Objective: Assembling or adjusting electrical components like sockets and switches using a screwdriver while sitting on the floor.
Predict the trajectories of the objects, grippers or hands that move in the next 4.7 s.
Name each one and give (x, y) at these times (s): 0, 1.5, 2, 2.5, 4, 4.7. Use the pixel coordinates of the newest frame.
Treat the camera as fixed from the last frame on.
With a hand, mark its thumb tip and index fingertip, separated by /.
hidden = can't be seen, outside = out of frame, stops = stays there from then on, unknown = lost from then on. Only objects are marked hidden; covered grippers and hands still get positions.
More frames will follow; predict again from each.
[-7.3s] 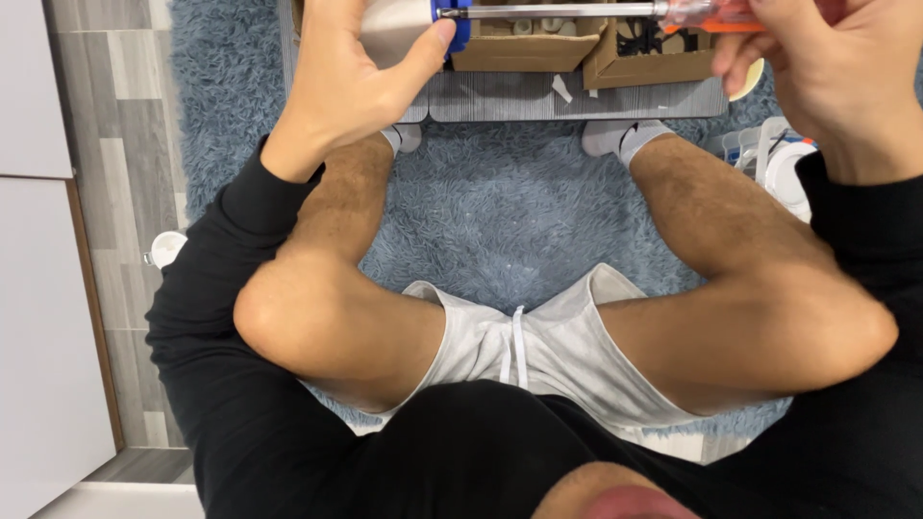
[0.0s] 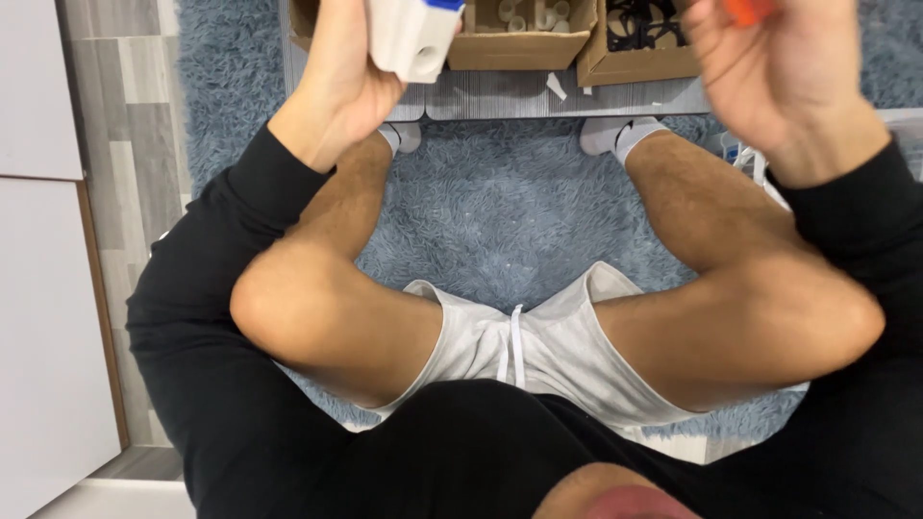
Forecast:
orange-handled screwdriver: hidden hidden outside outside (653, 7) (642, 21)
blue and black socket front: (444, 4) (437, 10) (443, 13) (450, 17) (456, 25) (460, 32)
white socket housing: (411, 39) (394, 25) (395, 31) (395, 37) (402, 48) (403, 55)

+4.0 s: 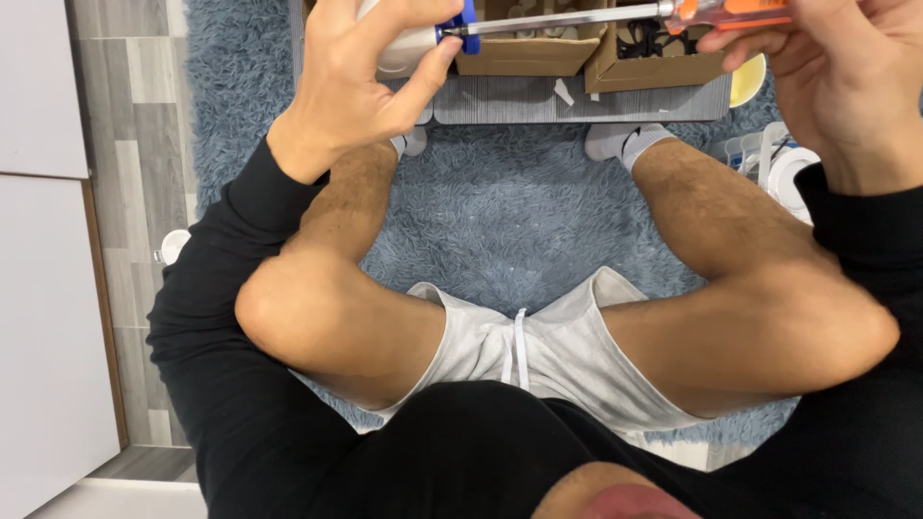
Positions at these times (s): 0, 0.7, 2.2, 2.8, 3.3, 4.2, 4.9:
orange-handled screwdriver: (660, 10) (649, 24) (608, 15) (609, 31) (612, 32) (621, 23) (619, 25)
blue and black socket front: (461, 24) (465, 32) (419, 24) (427, 22) stops
white socket housing: (407, 48) (408, 55) (359, 37) (369, 42) (367, 41) (370, 42) (375, 46)
left hand: (454, 42)/(450, 11) (452, 47)/(455, 15) (400, 38)/(400, 12) (412, 40)/(412, 15) (411, 40)/(411, 17) (414, 42)/(413, 16) (419, 44)/(417, 19)
right hand: outside outside (680, 54)/(698, 5) outside/(682, 9) outside/(687, 7) (733, 3)/outside (717, 0)/(698, 18)

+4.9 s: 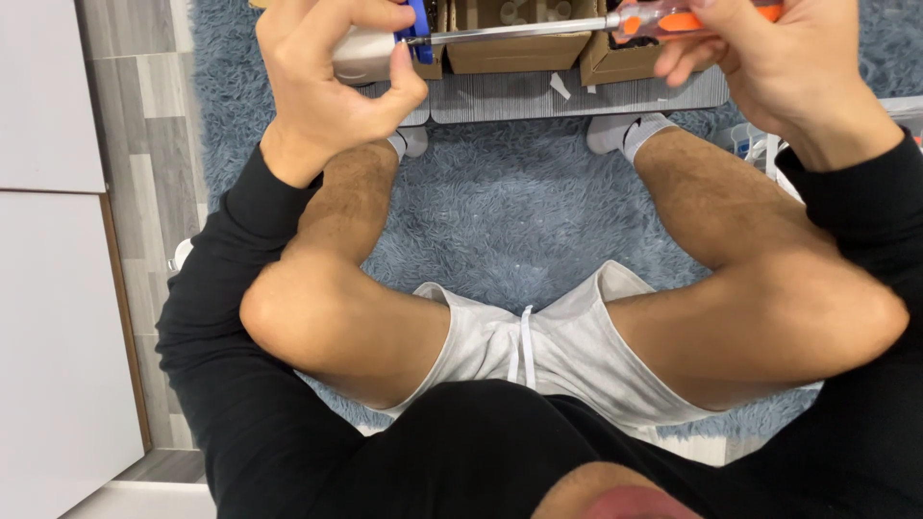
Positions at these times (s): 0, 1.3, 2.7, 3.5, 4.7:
orange-handled screwdriver: (606, 22) (608, 21) (642, 3) (752, 17) (577, 24)
blue and black socket front: (415, 29) (406, 22) hidden (438, 74) (516, 156)
white socket housing: (363, 55) (353, 52) hidden (396, 91) (488, 150)
left hand: (407, 51)/(402, 26) (406, 43)/(394, 21) (376, 20)/(371, 23) (439, 27)/(446, 20) (505, 194)/(543, 142)
right hand: outside/(684, 10) (700, 9)/outside outside outside (562, 77)/(552, 70)

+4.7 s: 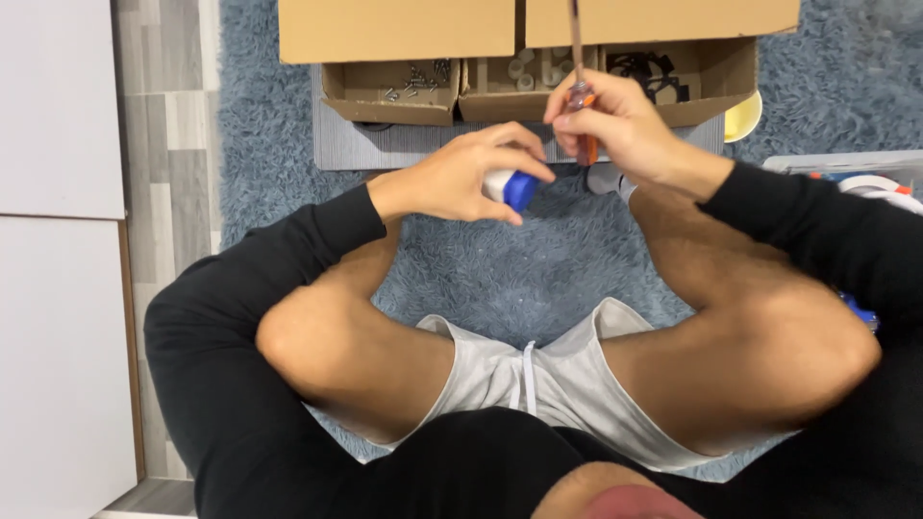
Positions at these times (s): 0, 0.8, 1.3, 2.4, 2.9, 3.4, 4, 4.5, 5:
orange-handled screwdriver: (578, 75) (619, 58) (626, 57) (623, 72) (744, 46) (623, 76) (580, 76) stops
blue and black socket front: (521, 189) (499, 155) (496, 143) (514, 113) (466, 61) (445, 57) (449, 69) (452, 73) (459, 68)
white socket housing: (496, 183) hidden hidden (485, 144) stops
black rubber gasket: hidden hidden hidden (569, 108) (642, 33) hidden hidden hidden hidden
left hand: (510, 224)/(546, 177) (490, 183)/(513, 152) (490, 169)/(509, 142) (534, 154)/(507, 92) (441, 44)/(478, 17) (403, 39)/(459, 41) (428, 50)/(461, 54) (433, 52)/(470, 64) (431, 48)/(462, 45)
right hand: (564, 120)/(556, 114) (588, 100)/(577, 97) (595, 97)/(581, 91) (599, 94)/(598, 87) (708, 22)/(716, 31) (633, 96)/(622, 59) (618, 99)/(597, 69) (621, 98)/(602, 65) (614, 98)/(594, 67)

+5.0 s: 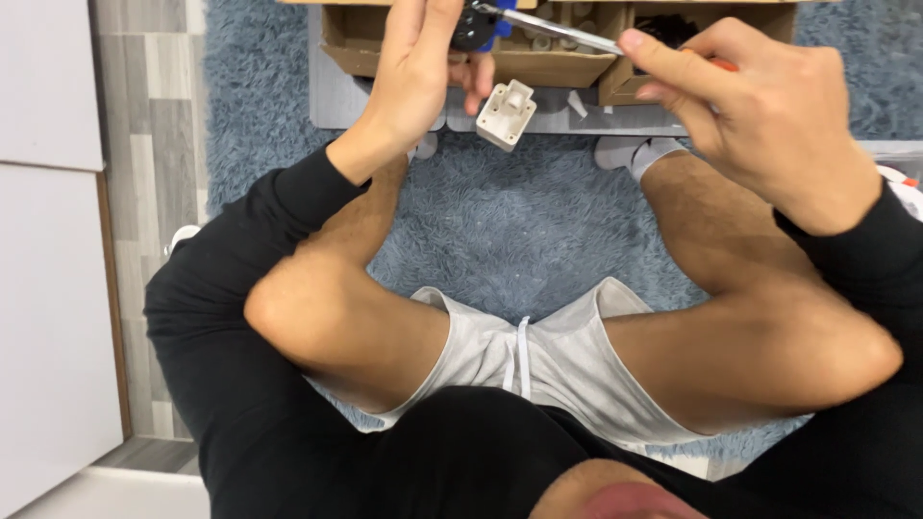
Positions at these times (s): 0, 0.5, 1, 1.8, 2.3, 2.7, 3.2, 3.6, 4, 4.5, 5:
orange-handled screwdriver: (617, 48) (617, 86) (612, 108) (608, 105) (657, 64) (630, 76) (629, 71) (623, 74) stops
blue and black socket front: (482, 23) (476, 13) (474, 15) (451, 9) (449, 18) (441, 22) (439, 26) (447, 28) (437, 18) (437, 12) (453, 18)
left hand: outside outside outside outside (500, 39)/outside (483, 22)/outside (486, 18)/(458, 5) (488, 28)/(475, 8) (485, 27)/outside (487, 15)/outside (497, 34)/outside
right hand: (648, 69)/(630, 32) (633, 118)/(604, 69) (630, 128)/(589, 91) (626, 163)/(614, 101) (664, 99)/(672, 46) (661, 107)/(660, 72) (662, 97)/(660, 68) (661, 92)/(654, 70) (651, 114)/(646, 81) (655, 112)/(652, 79) (659, 92)/(648, 79)

